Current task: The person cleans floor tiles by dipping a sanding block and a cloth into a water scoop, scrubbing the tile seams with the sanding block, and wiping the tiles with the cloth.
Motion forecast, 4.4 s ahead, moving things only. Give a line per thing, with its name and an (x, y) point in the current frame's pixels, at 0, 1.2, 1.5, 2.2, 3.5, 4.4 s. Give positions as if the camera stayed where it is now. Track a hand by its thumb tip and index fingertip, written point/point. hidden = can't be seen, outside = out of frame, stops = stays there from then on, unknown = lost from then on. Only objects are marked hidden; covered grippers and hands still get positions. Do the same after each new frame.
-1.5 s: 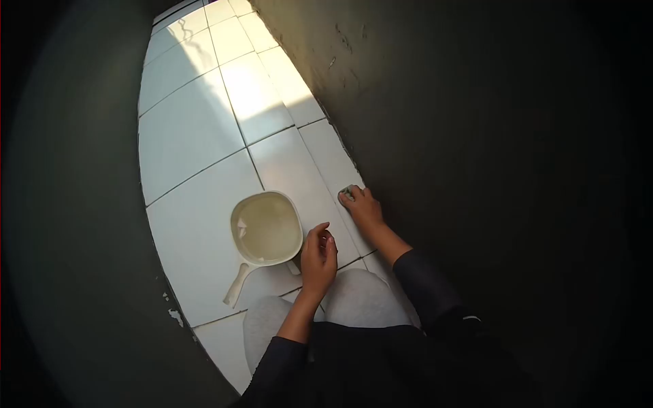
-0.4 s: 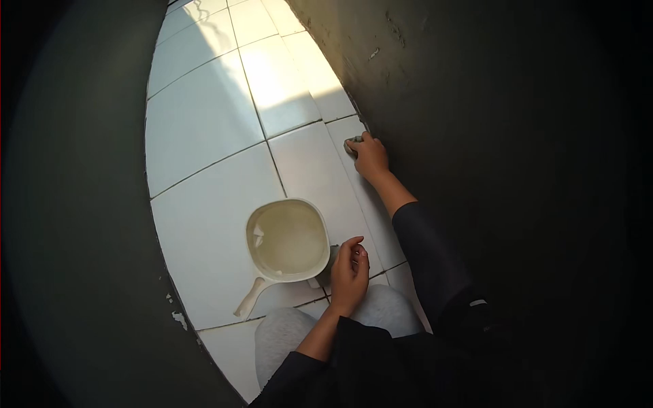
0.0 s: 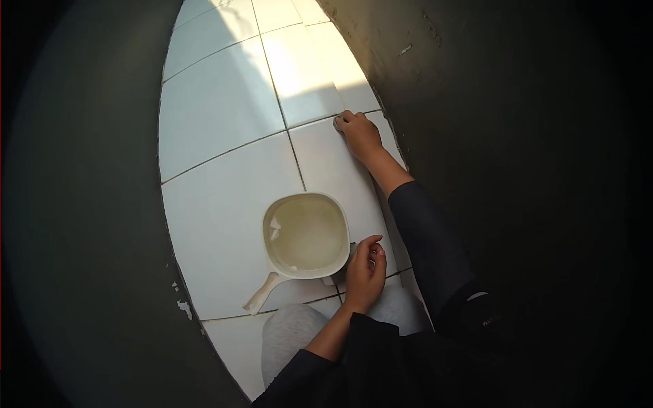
cream plastic water scoop: (306, 236) (306, 236) (307, 240) (307, 230) (274, 272) (274, 272)
crumpled gray-green cloth: (341, 123) (444, 290) (472, 345) (379, 348) (277, 266) (268, 273)
left hand: (381, 251)/(379, 238) (338, 353)/(336, 340) (272, 318)/(255, 302) (257, 295)/(256, 289) (270, 270)/(271, 263) (256, 290)/(252, 272)
right hand: (348, 127)/(338, 120) (437, 301)/(440, 286) (483, 349)/(496, 326) (376, 354)/(383, 321) (286, 273)/(277, 264) (277, 276)/(269, 269)

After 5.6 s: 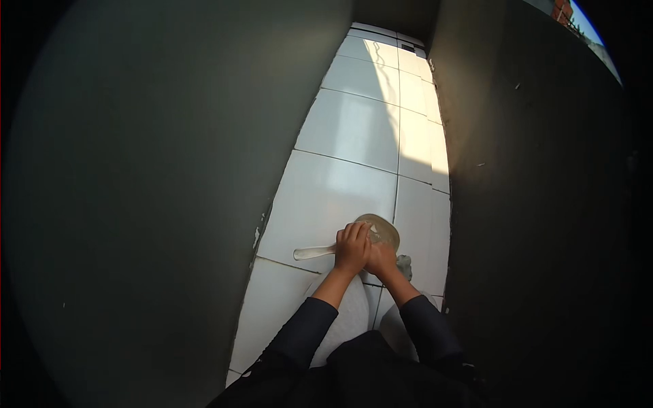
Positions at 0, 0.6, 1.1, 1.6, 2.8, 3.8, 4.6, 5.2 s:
crumpled gray-green cloth: (371, 238) (373, 237) (370, 238) (370, 239) (444, 207) (439, 204) (430, 280) (448, 251)
right hand: (358, 252)/(362, 253) (360, 251)/(365, 251) (359, 251)/(364, 251) (363, 243)/(368, 247) (441, 219)/(440, 209) (436, 215)/(434, 204) (432, 283)/(429, 278) (454, 256)/(454, 251)

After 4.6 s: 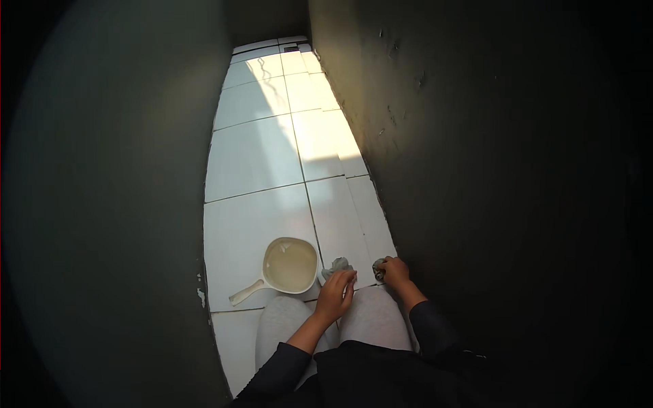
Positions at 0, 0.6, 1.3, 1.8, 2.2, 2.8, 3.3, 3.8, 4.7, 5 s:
crumpled gray-green cloth: (380, 269) (370, 241) (371, 225) (374, 249) (387, 268) (367, 227) (381, 275) (380, 259) (362, 267) (334, 297)
left hand: (351, 284)/(353, 272) (305, 314)/(304, 303) (342, 309)/(344, 295) (342, 303)/(343, 290) (338, 307)/(340, 296) (340, 302)/(341, 292) (339, 302)/(340, 293) (333, 304)/(334, 295) (322, 301)/(323, 290) (314, 297)/(313, 287)
right hand: (382, 271)/(377, 267) (379, 243)/(377, 238) (373, 225)/(368, 217) (377, 253)/(370, 245) (387, 271)/(382, 270) (370, 229)/(367, 220) (384, 276)/(379, 274) (384, 261)/(378, 258) (368, 269)/(362, 261) (334, 282)/(330, 268)

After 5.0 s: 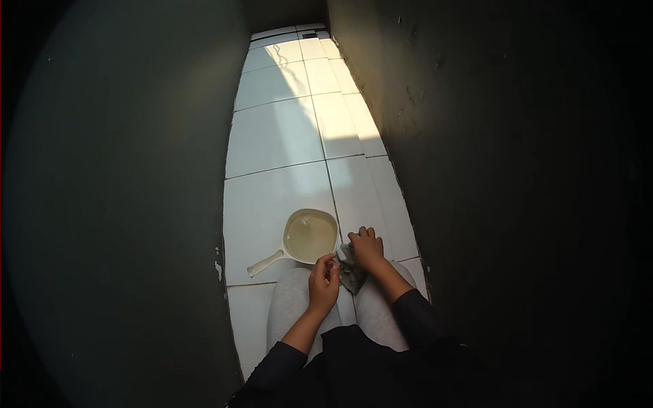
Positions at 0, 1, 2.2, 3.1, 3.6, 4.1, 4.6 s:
gray-wrapped white sanding block: (349, 253) (340, 218) (324, 226) (387, 187) (390, 206) (386, 179) (385, 170)
left hand: (334, 266)/(334, 256) (343, 267)/(343, 259) (349, 269)/(351, 266) (387, 243)/(390, 241) stops
right hand: (353, 256)/(350, 241) (336, 224)/(335, 202) (325, 217)/(315, 209) (391, 186)/(386, 179) (395, 205)/(388, 196) (390, 181)/(385, 171) (389, 170)/(386, 163)

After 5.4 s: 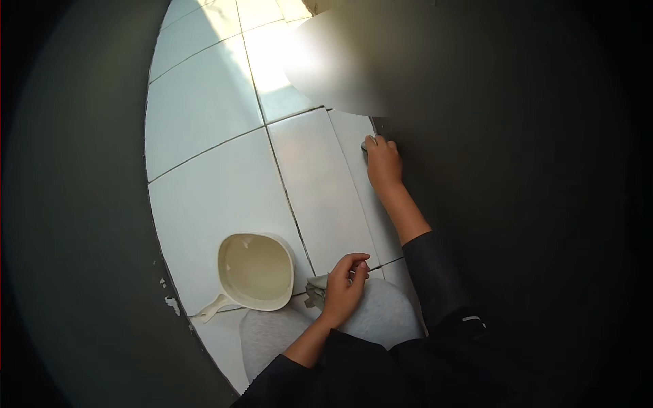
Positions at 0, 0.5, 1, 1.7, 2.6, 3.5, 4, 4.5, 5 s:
gray-wrapped white sanding block: (367, 148) (359, 122) (371, 165) (369, 183) (350, 134) (365, 142) (356, 120) (374, 175) (378, 179)
right hand: (372, 150)/(369, 139) (363, 124)/(360, 122) (377, 167)/(373, 155) (372, 192)/(368, 175) (354, 142)/(348, 129) (370, 151)/(364, 137) (361, 124)/(357, 118) (379, 178)/(375, 166) (382, 183)/(381, 172)

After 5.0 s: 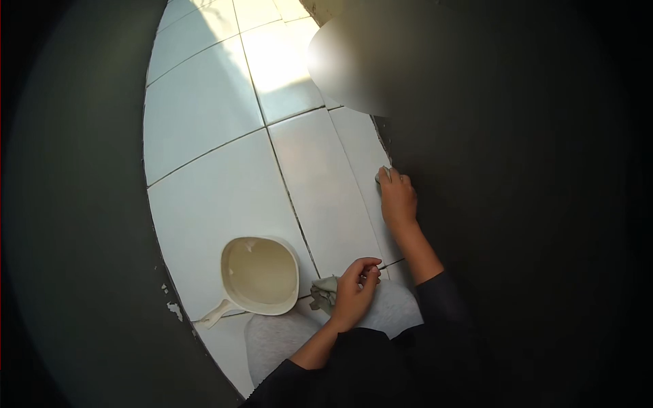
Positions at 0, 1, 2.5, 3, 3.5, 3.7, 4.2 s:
gray-wrapped white sanding block: (382, 178) (382, 179) (366, 163) (369, 188) (340, 120) (365, 163) (356, 119)
right hand: (386, 183)/(384, 172) (386, 184)/(382, 168) (369, 170)/(365, 155) (372, 192)/(366, 177) (347, 122)/(340, 112) (372, 168)/(363, 155) (363, 120)/(357, 115)

